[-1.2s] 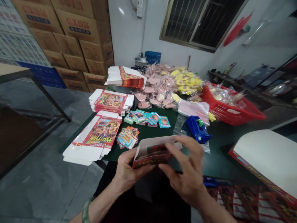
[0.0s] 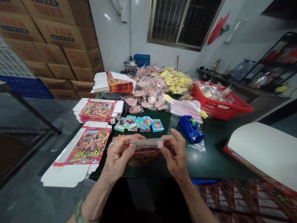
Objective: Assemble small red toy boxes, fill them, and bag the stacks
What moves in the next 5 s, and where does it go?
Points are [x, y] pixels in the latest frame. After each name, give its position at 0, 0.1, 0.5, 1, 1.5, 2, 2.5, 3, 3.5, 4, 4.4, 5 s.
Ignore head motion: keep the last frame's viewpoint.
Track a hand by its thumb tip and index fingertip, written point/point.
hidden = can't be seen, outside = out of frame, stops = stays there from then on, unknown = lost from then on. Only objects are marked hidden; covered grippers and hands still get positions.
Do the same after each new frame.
small red toy box: [146, 152] [147, 152] [145, 155] [139, 159] [142, 154] [151, 151] [159, 146] [156, 145] [156, 145] [157, 146] [154, 150] [156, 151]
left hand: [134, 146]/[133, 140] [135, 146]/[137, 148] [136, 153]/[133, 148] [134, 150]/[138, 149] [142, 159]/[137, 153] [144, 152]/[144, 145] [153, 149]/[152, 143] [152, 151]/[152, 143] [152, 149]/[151, 143] [151, 149]/[151, 144] [152, 148]/[147, 138] [152, 149]/[153, 137]
right hand: [163, 148]/[165, 137] [161, 148]/[160, 139] [162, 154]/[159, 147] [160, 154]/[157, 151] [155, 160]/[156, 154] [162, 157]/[172, 140] [203, 126]/[202, 128] [200, 123]/[200, 125] [201, 131]/[199, 131] [204, 139]/[202, 142] [165, 150]/[182, 134] [158, 145]/[171, 138]

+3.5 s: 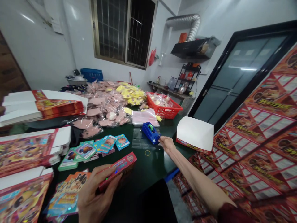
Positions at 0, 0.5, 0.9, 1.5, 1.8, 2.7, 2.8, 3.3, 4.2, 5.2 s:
small red toy box: [118, 171] [120, 170] [119, 172] [120, 171] [121, 169] [180, 137] [184, 135] [198, 127] [195, 132] [195, 132]
small red toy box: [21, 201] [21, 201] [21, 201] [21, 201] [21, 201] hidden hidden hidden hidden outside
red and white display carton: [195, 134] [195, 134] [195, 134] [195, 134] [195, 134] [191, 132] [188, 132] [185, 134] [188, 132] hidden
left hand: [117, 176]/[115, 170] [117, 175]/[115, 170] [118, 174]/[109, 165] [118, 175]/[116, 162] [116, 176]/[125, 163] unknown
right hand: [160, 135]/[159, 135] [162, 142]/[162, 144] [130, 170]/[142, 147] [123, 168]/[135, 154] [122, 173]/[132, 159] [186, 144]/[184, 145] [183, 145]/[181, 145] [182, 149]/[178, 147] [182, 148]/[183, 142] outside

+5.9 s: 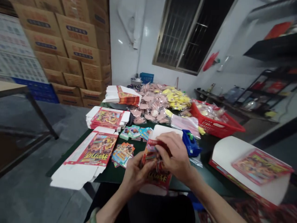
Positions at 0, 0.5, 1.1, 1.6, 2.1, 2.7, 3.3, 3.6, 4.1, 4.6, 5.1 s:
small red toy box: [159, 162] [160, 153] [157, 149] [162, 151] [161, 153] [161, 152] [163, 156] [161, 155] stops
left hand: [153, 162]/[153, 156] [156, 155]/[152, 144] [150, 149]/[145, 134] [153, 140]/[150, 132] [151, 143]/[152, 145] [157, 149]/[160, 145] [156, 149]/[160, 150] [158, 157]/[160, 150] [157, 158]/[155, 148] [157, 155]/[154, 145] [156, 154]/[153, 146]
right hand: [161, 147]/[159, 146] [173, 151]/[177, 140] [169, 150]/[166, 142] [177, 148]/[179, 142] [175, 149]/[175, 145] [172, 152]/[170, 149] [174, 155]/[171, 152] [170, 159]/[171, 151] [203, 143]/[202, 145] [199, 138]/[198, 140] [197, 147]/[197, 147]

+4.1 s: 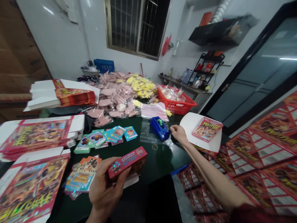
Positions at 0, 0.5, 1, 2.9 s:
left hand: [125, 167]/[118, 160] [124, 165]/[116, 156] [123, 164]/[116, 156] [121, 159]/[120, 149]
right hand: [170, 126]/[170, 128] [167, 123]/[167, 124] [166, 131]/[167, 131] [130, 173]/[140, 155]

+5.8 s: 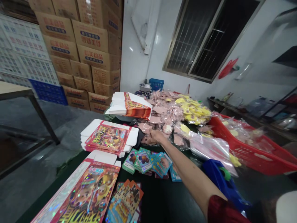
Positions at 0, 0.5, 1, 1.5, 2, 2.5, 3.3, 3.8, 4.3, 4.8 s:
bagged pink toy: [148, 139] [200, 136] outside outside outside hidden hidden hidden hidden hidden
right hand: [148, 136]/[149, 134] [198, 142]/[197, 139] outside outside unknown

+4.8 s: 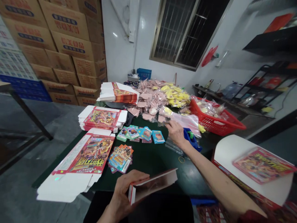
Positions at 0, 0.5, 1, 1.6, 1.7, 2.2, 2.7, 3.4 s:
small red toy box: [153, 186] [153, 186] outside outside outside [144, 204] [159, 172] [154, 174]
bunch of trading cards: hidden [157, 134] hidden hidden hidden [149, 139] [169, 163] hidden
left hand: [149, 194]/[150, 182] [150, 195]/[150, 179] outside/[156, 215] outside/[143, 218] outside/[143, 219] [142, 222]/[143, 201] [159, 184]/[156, 170] [157, 186]/[155, 167]
right hand: [167, 128]/[164, 126] [159, 142]/[156, 138] [121, 171]/[126, 155] [122, 160]/[124, 163] [120, 163]/[124, 167] [156, 134]/[158, 128] [185, 163]/[183, 163] [172, 170]/[167, 170]

